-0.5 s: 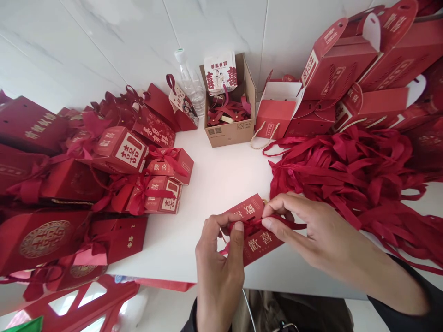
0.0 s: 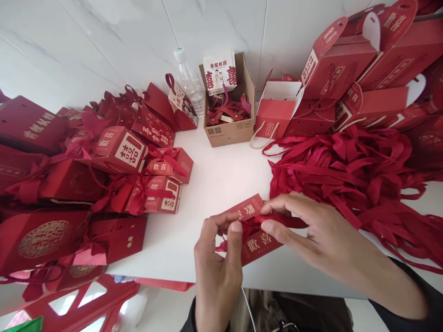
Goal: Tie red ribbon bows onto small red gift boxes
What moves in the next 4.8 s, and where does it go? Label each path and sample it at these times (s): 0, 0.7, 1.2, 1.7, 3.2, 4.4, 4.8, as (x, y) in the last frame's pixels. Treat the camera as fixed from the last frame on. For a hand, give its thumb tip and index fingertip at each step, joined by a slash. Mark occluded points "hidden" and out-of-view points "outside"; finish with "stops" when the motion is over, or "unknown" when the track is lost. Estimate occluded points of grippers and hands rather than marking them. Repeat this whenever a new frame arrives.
right hand: (262, 220)/(266, 220) (259, 209)/(272, 229) (260, 217)/(263, 217) (259, 213)/(261, 219) (262, 209)/(258, 215) (269, 217)/(264, 218) (273, 216)/(262, 222)

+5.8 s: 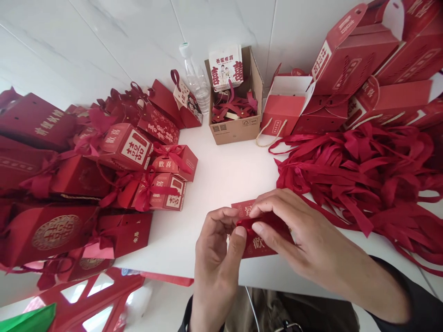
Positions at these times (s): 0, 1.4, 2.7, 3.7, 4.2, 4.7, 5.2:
red satin ribbon: (248, 224) (249, 222) (247, 224) (255, 227) (261, 227) stops
left hand: (240, 224)/(238, 216) (244, 222)/(232, 209) (242, 223)/(242, 213) (240, 215)/(240, 224) (246, 221)/(247, 224) (245, 221)/(242, 220) (245, 221)/(243, 220)
right hand: (256, 221)/(255, 225) (255, 209)/(254, 216) (253, 224)/(258, 229) (266, 213)/(268, 221) (275, 221)/(277, 219) (290, 221)/(290, 229) (293, 220)/(290, 227)

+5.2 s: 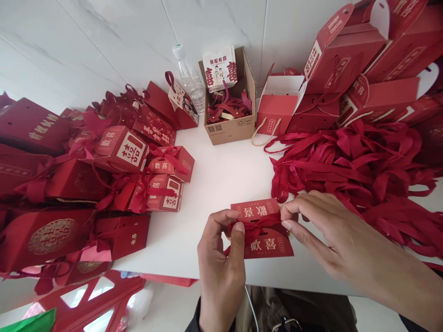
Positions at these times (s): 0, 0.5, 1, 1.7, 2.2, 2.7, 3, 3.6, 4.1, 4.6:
red gift box with gold characters: (261, 229) (260, 228) (259, 228) (260, 236) (261, 236) (260, 236) (260, 235) (264, 236) stops
left hand: (240, 220)/(239, 219) (235, 222)/(235, 218) (221, 221)/(225, 214) (234, 227)/(232, 226) (231, 238)/(222, 223) (224, 236)/(218, 224) (221, 232)/(220, 225) (243, 229)/(242, 235) (238, 228)/(242, 242) (243, 225)/(246, 238)
right hand: (287, 218)/(284, 224) (289, 215)/(287, 223) (288, 212)/(275, 196) (285, 225)/(288, 226) (283, 214)/(277, 205) (285, 205)/(287, 211) (297, 199)/(299, 199) (278, 221)/(277, 225) (279, 226)/(279, 231) (283, 226)/(282, 231)

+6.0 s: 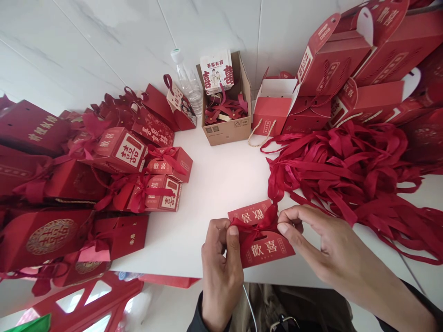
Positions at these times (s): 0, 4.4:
red gift box with gold characters: (260, 234) (99, 191)
left hand: (232, 223)/(236, 238) (209, 200)/(202, 195)
right hand: (280, 222)/(281, 232) (315, 207)/(307, 204)

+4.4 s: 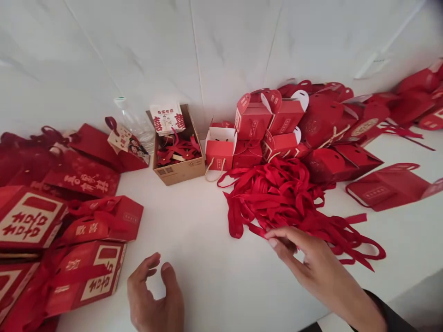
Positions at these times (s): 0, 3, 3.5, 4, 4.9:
red gift box with cord handles: (388, 188) (388, 188) (186, 245) (202, 281) (208, 291)
red satin ribbon: (258, 231) (258, 322) hidden hidden (234, 291)
left hand: (165, 263)/(156, 257) (154, 268)/(128, 241) (173, 256)/(159, 231) (187, 313)/(178, 284) (193, 301)/(211, 276)
right hand: (270, 242)/(265, 239) (261, 262)/(268, 265) unknown

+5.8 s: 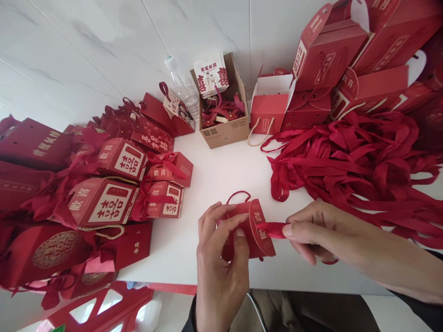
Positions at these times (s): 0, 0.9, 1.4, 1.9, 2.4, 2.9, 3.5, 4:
red satin ribbon: (276, 231) (267, 229) (242, 226) (242, 227) (230, 229) (212, 226) (243, 226) (241, 224)
left hand: (234, 230)/(250, 217) (244, 226)/(253, 227) (223, 230)/(226, 225) (216, 238)/(211, 222) (213, 230)/(221, 228) (175, 225)/(177, 232) (203, 236)/(216, 230) (203, 215)/(206, 218)
right hand: (274, 230)/(315, 264) (263, 226)/(300, 259) (238, 226)/(235, 232) (232, 223)/(233, 236) (226, 223)/(226, 235) (263, 226)/(256, 199) (272, 227)/(275, 229) (275, 226)/(277, 227)

